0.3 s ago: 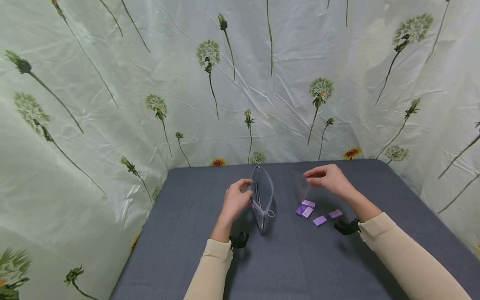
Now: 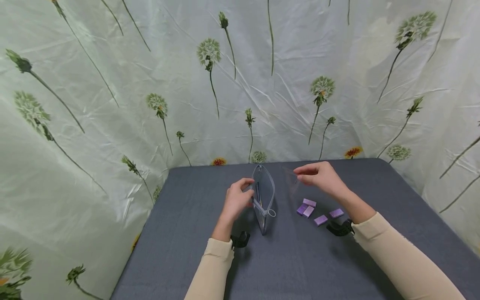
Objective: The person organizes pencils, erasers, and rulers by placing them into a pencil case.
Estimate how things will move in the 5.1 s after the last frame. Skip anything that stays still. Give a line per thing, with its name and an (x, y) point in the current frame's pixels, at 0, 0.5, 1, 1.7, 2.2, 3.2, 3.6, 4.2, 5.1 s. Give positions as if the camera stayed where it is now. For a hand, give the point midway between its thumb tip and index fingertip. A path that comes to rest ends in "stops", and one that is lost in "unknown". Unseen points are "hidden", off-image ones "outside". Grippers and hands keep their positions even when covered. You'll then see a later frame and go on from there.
clear triangle ruler: (293, 183) (271, 186) (268, 190) (265, 196) hidden hidden hidden hidden hidden
right hand: (295, 176) (272, 180) (271, 182) (271, 179) (281, 175) (308, 191) (309, 200) (308, 204) (309, 204)

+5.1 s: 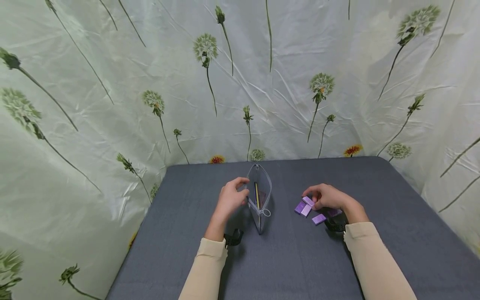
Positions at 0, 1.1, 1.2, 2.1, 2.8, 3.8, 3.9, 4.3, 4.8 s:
light purple eraser: (308, 201) (305, 189) (304, 187) (285, 180) (265, 173) (256, 195) stops
right hand: (307, 203) (302, 191) (301, 189) (281, 181) (261, 175) (258, 175) (261, 175) (271, 177) (287, 195)

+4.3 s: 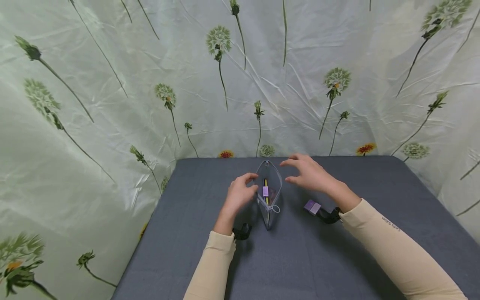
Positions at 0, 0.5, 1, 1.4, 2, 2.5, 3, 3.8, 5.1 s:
dark purple eraser: (309, 205) (309, 205) (309, 205) (309, 205) (309, 205) (308, 205) (309, 204) (304, 186) (271, 182)
right hand: (281, 174) (297, 192) (304, 203) (308, 208) (307, 209) (307, 209) (307, 207) (303, 189) (268, 186)

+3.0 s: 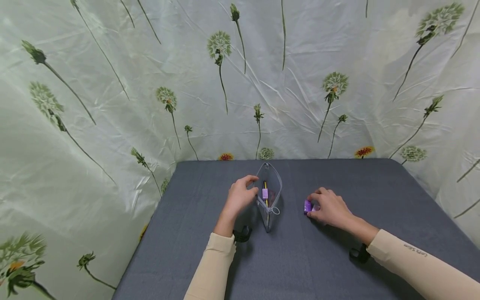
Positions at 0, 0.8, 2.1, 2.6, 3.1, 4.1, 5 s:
dark purple eraser: (308, 206) (303, 188) (270, 184) (267, 185) (266, 202) stops
right hand: (307, 209) (302, 191) (268, 188) (265, 189) (264, 189) (291, 188) (309, 203)

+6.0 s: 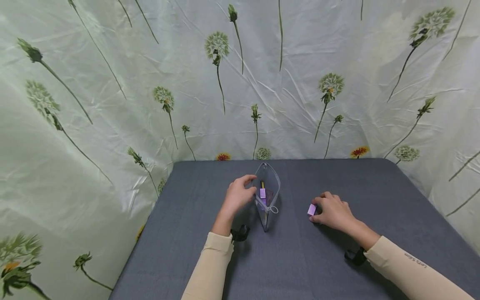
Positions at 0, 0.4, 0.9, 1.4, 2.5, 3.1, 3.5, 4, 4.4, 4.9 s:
light purple eraser: (312, 209) (312, 209) (312, 209) (309, 207) (298, 193) (282, 185) (270, 187) (265, 191) (264, 214) (264, 214)
right hand: (310, 213) (310, 212) (309, 213) (308, 209) (297, 196) (279, 188) (267, 190) (262, 194) (262, 195) (270, 189)

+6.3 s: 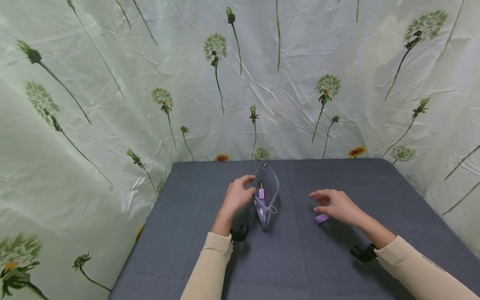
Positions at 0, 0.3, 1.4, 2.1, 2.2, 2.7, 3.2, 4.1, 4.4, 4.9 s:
light purple eraser: (322, 218) (322, 218) (316, 216) (310, 216) (309, 216) (307, 212) (303, 208) (293, 193) (289, 186) (279, 178)
right hand: (311, 204) (314, 211) (311, 216) (307, 217) (307, 217) (305, 213) (303, 209) (291, 194) (287, 188) (277, 180)

